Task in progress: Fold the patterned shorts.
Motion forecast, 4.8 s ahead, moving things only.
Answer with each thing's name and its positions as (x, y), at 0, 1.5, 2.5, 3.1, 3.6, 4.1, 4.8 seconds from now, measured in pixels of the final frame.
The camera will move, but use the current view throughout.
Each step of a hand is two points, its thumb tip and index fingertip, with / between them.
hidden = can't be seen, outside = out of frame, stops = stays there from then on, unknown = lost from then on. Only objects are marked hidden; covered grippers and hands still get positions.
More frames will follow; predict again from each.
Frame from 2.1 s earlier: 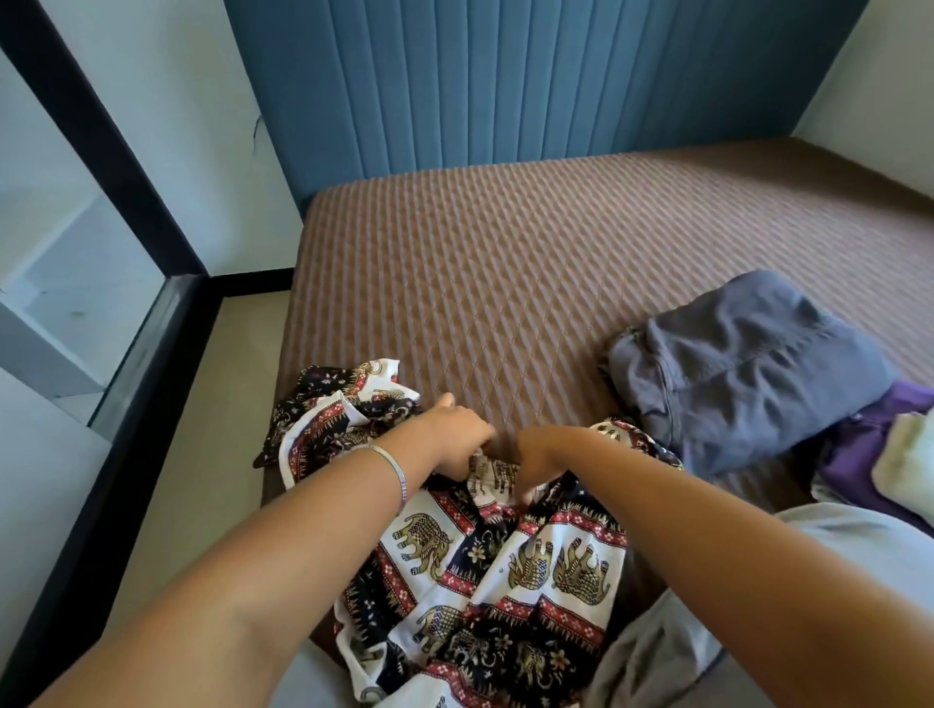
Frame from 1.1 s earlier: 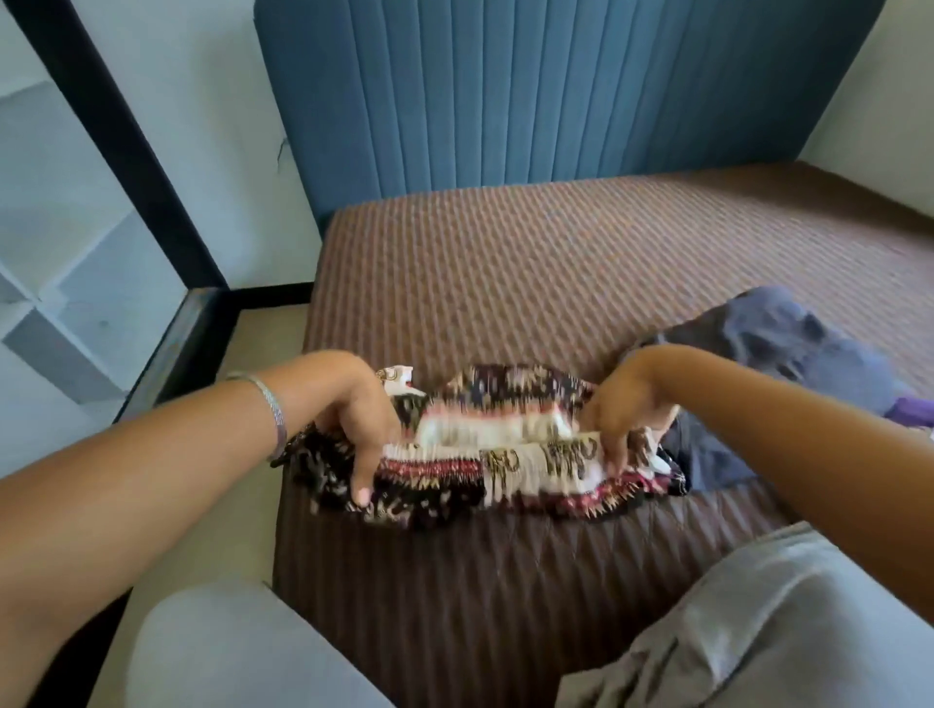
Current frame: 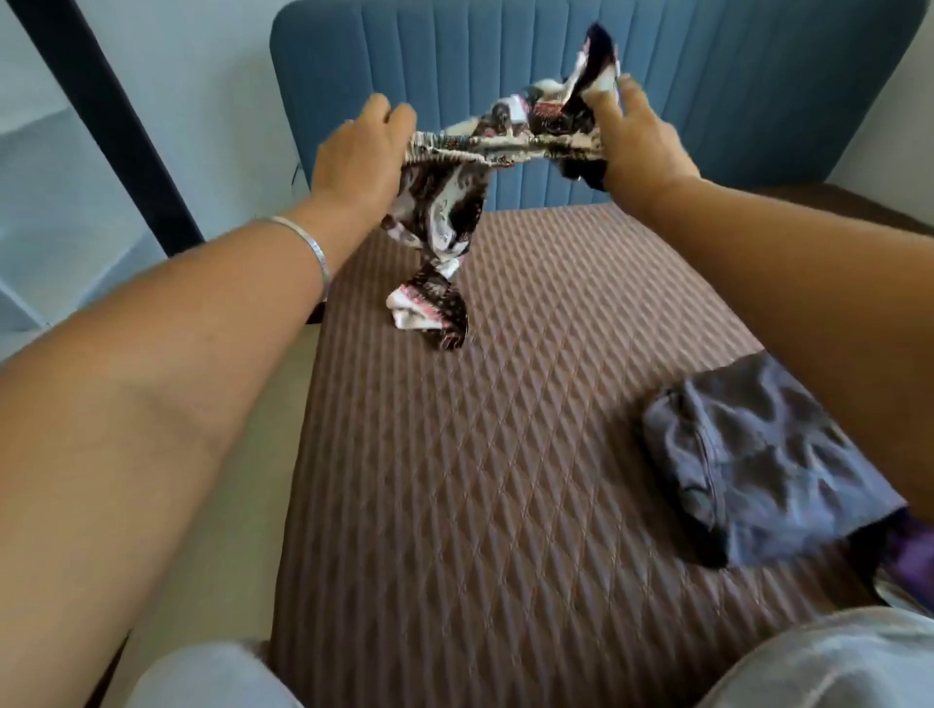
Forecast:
elephant-patterned shorts: (467, 172) (517, 487) (451, 473) (417, 501) (395, 500) (384, 507) (645, 185)
left hand: (368, 150)/(388, 133) (628, 638)/(567, 607) (452, 573)/(459, 533) (343, 658)/(383, 608) (362, 663)/(381, 621) (344, 670)/(352, 616) (591, 206)/(593, 182)
right hand: (618, 162)/(593, 94) (635, 501)/(648, 505) (509, 377)/(515, 351) (362, 429)/(365, 400) outside/(366, 696) (380, 686)/(373, 643) outside

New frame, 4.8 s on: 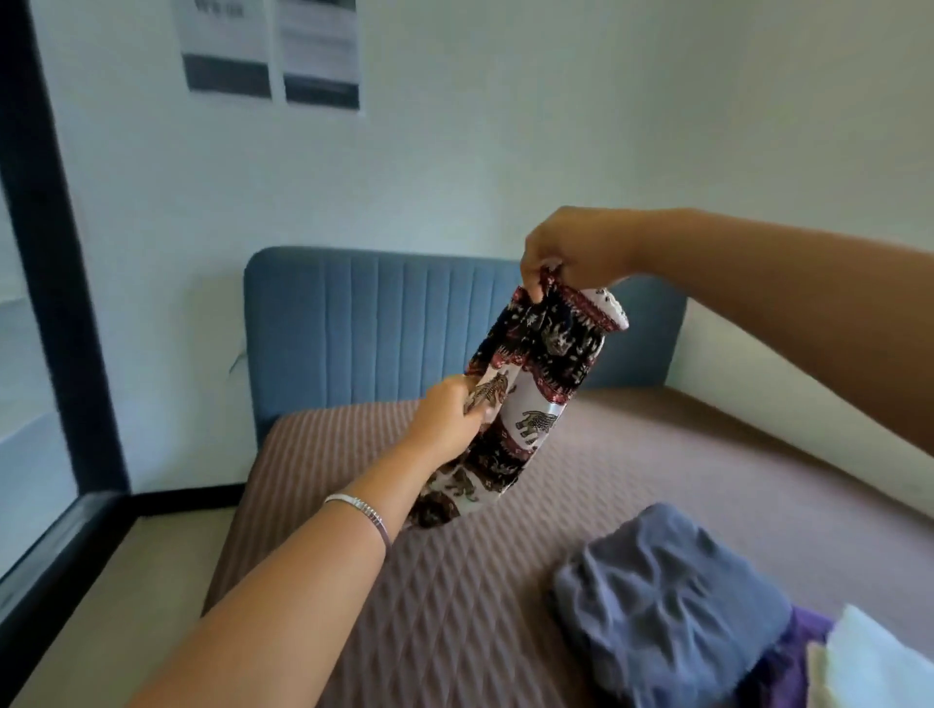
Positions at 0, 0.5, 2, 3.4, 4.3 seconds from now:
elephant-patterned shorts: (522, 397) (646, 352) (609, 473) (661, 367) (616, 421)
left hand: (492, 407)/(492, 391) (540, 449)/(536, 447) (591, 318)/(572, 339) (537, 500)/(566, 474) (415, 482)/(409, 481)
right hand: (574, 265)/(532, 299) (814, 105)/(765, 128) (590, 351)/(582, 358) (675, 209)/(684, 195) (676, 297)/(684, 282)

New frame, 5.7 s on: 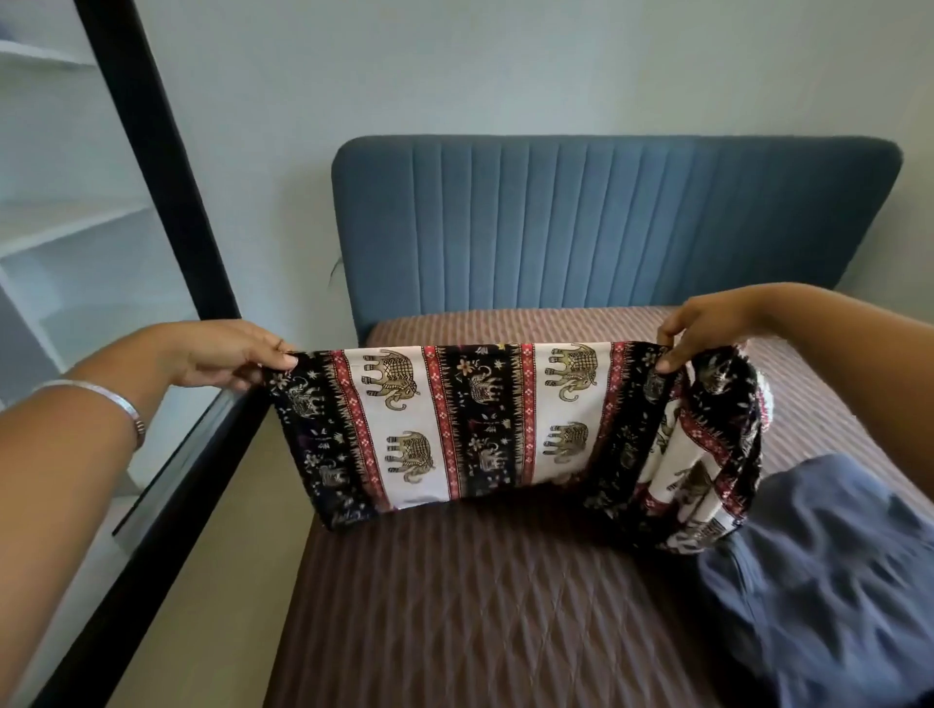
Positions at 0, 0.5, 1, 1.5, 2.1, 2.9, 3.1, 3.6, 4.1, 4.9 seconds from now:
elephant-patterned shorts: (525, 423) (482, 204) (497, 414) (487, 457) (524, 543) (528, 527) (526, 520) (531, 570) outside (530, 645)
left hand: (290, 369)/(297, 374) (292, 173)/(298, 173) (391, 508)/(397, 502) (430, 632)/(437, 582) (320, 668)/(346, 665) (422, 531)/(443, 450) (413, 628)/(460, 545) outside/(471, 653) outside (454, 563)/(470, 559)
right hand: (665, 379)/(674, 368) (651, 151)/(651, 148) (593, 480)/(598, 455) (460, 594)/(451, 574) outside (637, 527)/(625, 465) (576, 638)/(561, 544) outside/(566, 663) outside (566, 630)/(575, 574)

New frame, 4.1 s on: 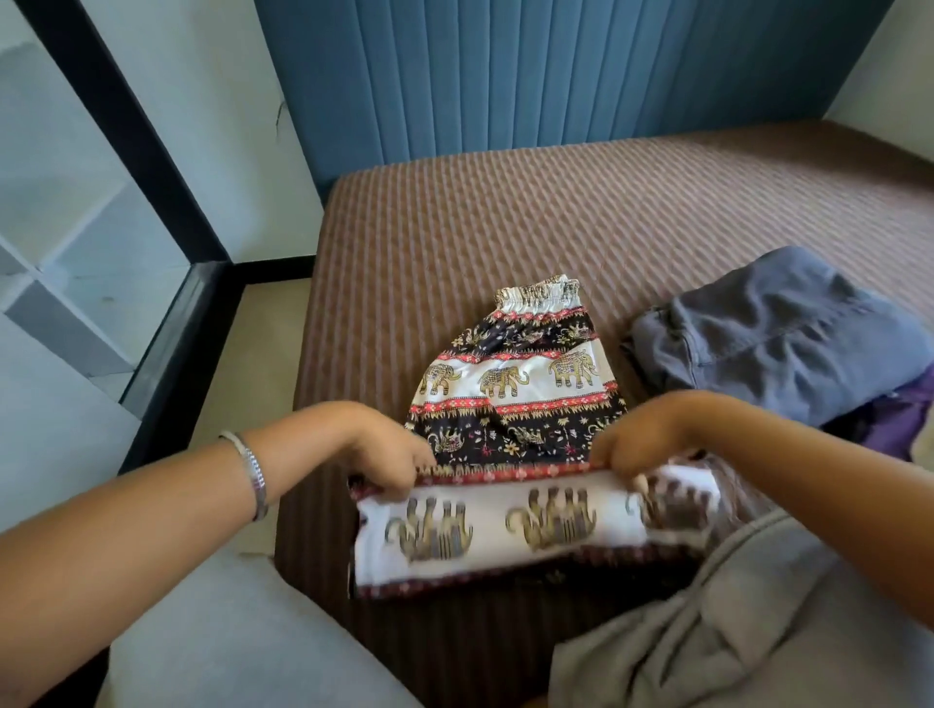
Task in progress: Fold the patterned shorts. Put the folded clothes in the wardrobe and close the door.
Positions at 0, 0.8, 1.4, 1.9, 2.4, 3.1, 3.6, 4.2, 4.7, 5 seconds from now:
elephant-patterned shorts: (518, 445) (501, 429) (501, 427) (512, 423) (502, 479) (503, 436) (519, 425) (797, 327) (780, 342) (780, 342)
left hand: (390, 491)/(406, 503) (433, 370)/(447, 362) (474, 292)/(442, 274) (424, 525)/(457, 442) (374, 528)/(399, 541) (431, 420)/(394, 417) (447, 423)/(460, 406) (733, 337)/(706, 327) (551, 315)/(528, 296) (448, 307)/(436, 279)
right hand: (636, 483)/(614, 495) (533, 406)/(543, 369) (533, 403)/(544, 370) (554, 530)/(562, 436) (635, 503)/(629, 510) (570, 413)/(594, 418) (592, 418)/(570, 402) (901, 272)/(909, 244) (639, 268)/(644, 226) (501, 317)/(532, 283)

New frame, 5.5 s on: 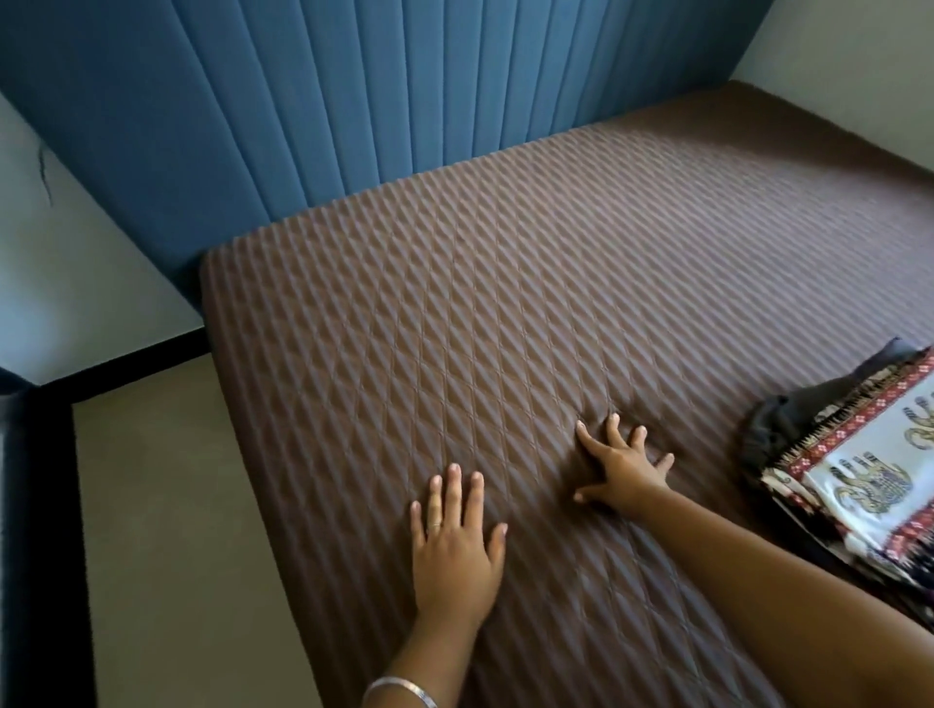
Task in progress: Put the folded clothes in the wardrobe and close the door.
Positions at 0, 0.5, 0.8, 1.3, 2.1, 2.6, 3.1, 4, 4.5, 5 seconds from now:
elephant-patterned shorts: (876, 474) (876, 474) (876, 474) (876, 474) outside outside hidden hidden hidden hidden
left hand: (502, 535)/(477, 504) (497, 514)/(477, 466) (492, 521)/(473, 471) (673, 604)/(634, 555) outside outside unknown
right hand: (575, 499)/(577, 420) (573, 495)/(575, 420) (584, 506)/(577, 436) (872, 624)/(881, 587) outside outside unknown

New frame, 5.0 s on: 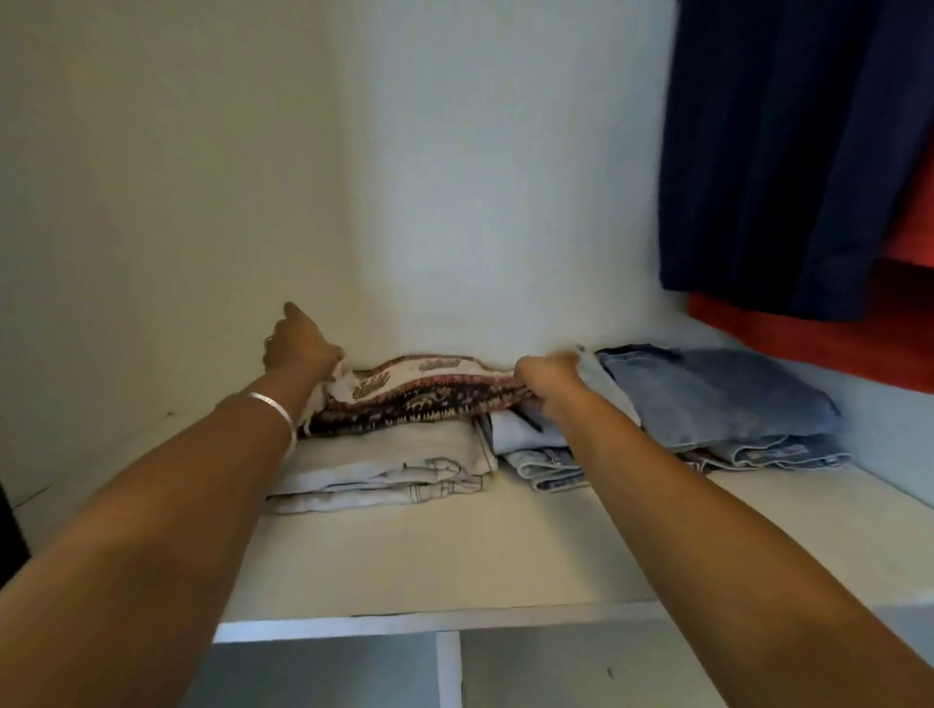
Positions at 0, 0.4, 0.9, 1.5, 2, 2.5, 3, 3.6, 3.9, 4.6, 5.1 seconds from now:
elephant-patterned shorts: (423, 394) (424, 393) (409, 393) (439, 416) hidden hidden hidden hidden hidden hidden hidden
left hand: (344, 356)/(290, 319) (454, 386)/(427, 371) (452, 393)/(423, 369) (813, 651)/(877, 551) unknown
right hand: (509, 374)/(533, 368) (456, 386)/(476, 367) (477, 394)/(478, 377) outside unknown

